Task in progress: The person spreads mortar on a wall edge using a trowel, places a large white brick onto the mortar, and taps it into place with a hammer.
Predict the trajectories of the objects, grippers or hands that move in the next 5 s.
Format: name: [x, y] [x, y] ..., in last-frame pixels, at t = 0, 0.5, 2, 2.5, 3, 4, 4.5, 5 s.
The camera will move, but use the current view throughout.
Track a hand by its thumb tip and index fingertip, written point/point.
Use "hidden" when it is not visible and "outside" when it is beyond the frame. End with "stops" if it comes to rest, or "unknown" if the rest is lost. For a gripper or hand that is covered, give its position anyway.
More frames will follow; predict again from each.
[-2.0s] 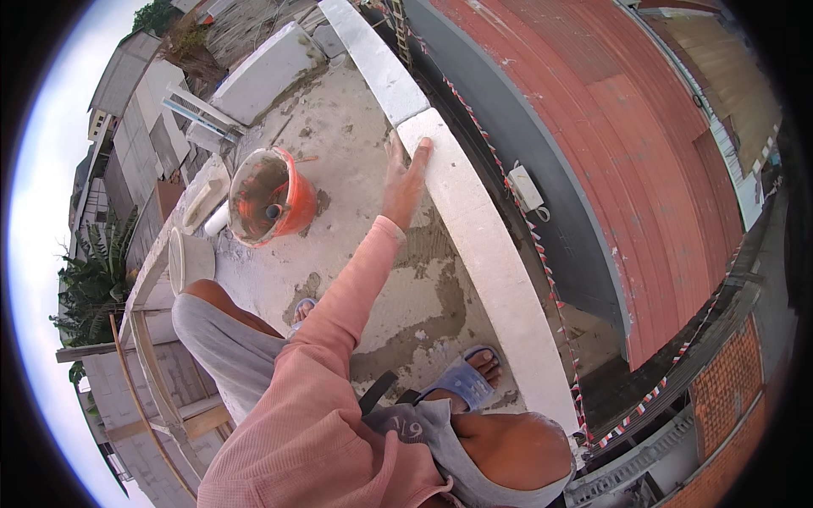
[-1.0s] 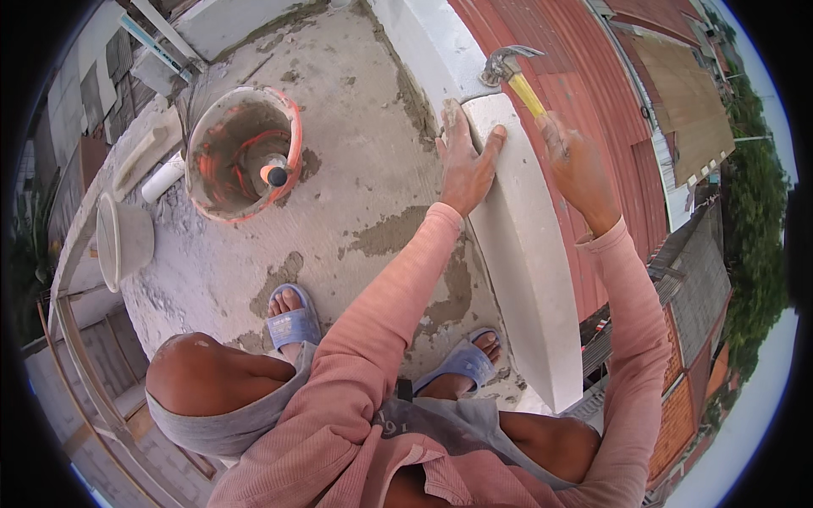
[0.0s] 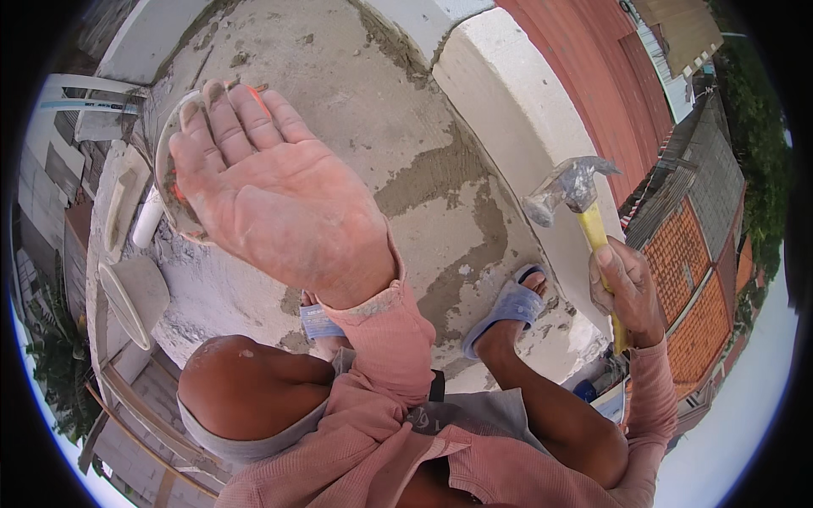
claw hammer with yellow handle: [594, 235] [398, 251] [410, 258] stops
trowel with orange and black handle: [250, 173] [250, 173] [452, 190] [507, 275] [479, 205] [454, 130] [491, 143] [442, 144]
left hand: [188, 165]/[188, 118] [172, 236]/[245, 114] [140, 411]/[94, 314] [129, 317]/[118, 206] [105, 340]/[94, 246] [90, 329]/[93, 251] stops
right hand: [599, 243]/[589, 268] [413, 266]/[427, 251] [439, 213]/[445, 200] [496, 287]/[495, 276] [467, 226]/[485, 204] [447, 150]/[468, 131] [481, 169]/[499, 152] [434, 163]/[455, 143]

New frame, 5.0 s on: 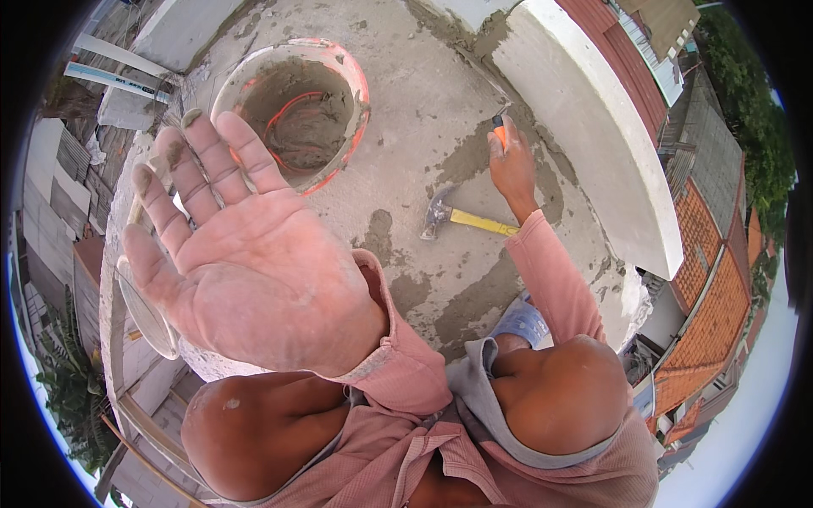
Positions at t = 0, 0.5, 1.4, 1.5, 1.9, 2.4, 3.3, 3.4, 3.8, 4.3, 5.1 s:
trowel with orange and black handle: [498, 114] [524, 101] outside [565, 14] [656, 168] [566, 201] [564, 131] [560, 121] [535, 118] [579, 147] [608, 284]
left hand: [135, 232]/[152, 161] [136, 219]/[155, 154] [139, 206]/[160, 153] [127, 218]/[149, 161] [136, 218]/[157, 154] [139, 213]/[154, 153] [133, 212]/[159, 155] [137, 209]/[162, 151] [136, 209]/[157, 157] [147, 178]/[169, 126] [278, 75]/[279, 35]
right hand: [492, 133]/[506, 116] [515, 123]/[531, 104] outside/[565, 2] [592, 13]/[581, 29] [673, 178]/[656, 189] [557, 213]/[568, 201] [564, 142]/[555, 138] [561, 130]/[549, 125] [527, 128]/[538, 120] [574, 160]/[568, 154] [608, 292]/[603, 292]

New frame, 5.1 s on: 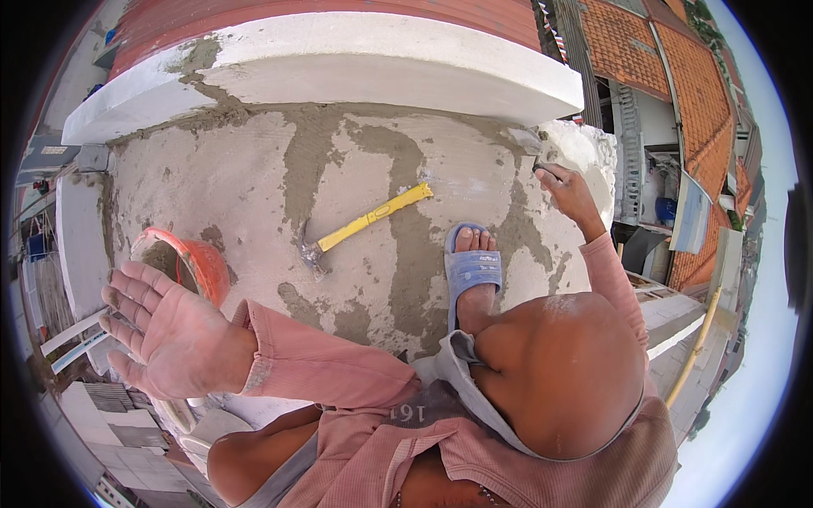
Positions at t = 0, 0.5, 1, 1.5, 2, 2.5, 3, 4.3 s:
trowel with orange and black handle: [535, 163] [585, 222] [538, 211] [425, 129] [337, 226] [324, 101] [331, 34] [573, 215]
orange mortar bucket: [180, 269] [180, 269] [180, 269] [180, 269] [180, 269] [180, 269] [183, 285] [167, 239]
left hand: [109, 351]/[103, 306] [113, 310]/[105, 269] [59, 273]/[53, 240] unknown
right hand: [539, 172]/[539, 172] [595, 223]/[581, 230] [550, 217]/[535, 218] [434, 129]/[409, 139] [354, 207]/[350, 243] [336, 100]/[335, 103] [321, 31]/[357, 49] [578, 213]/[565, 225]

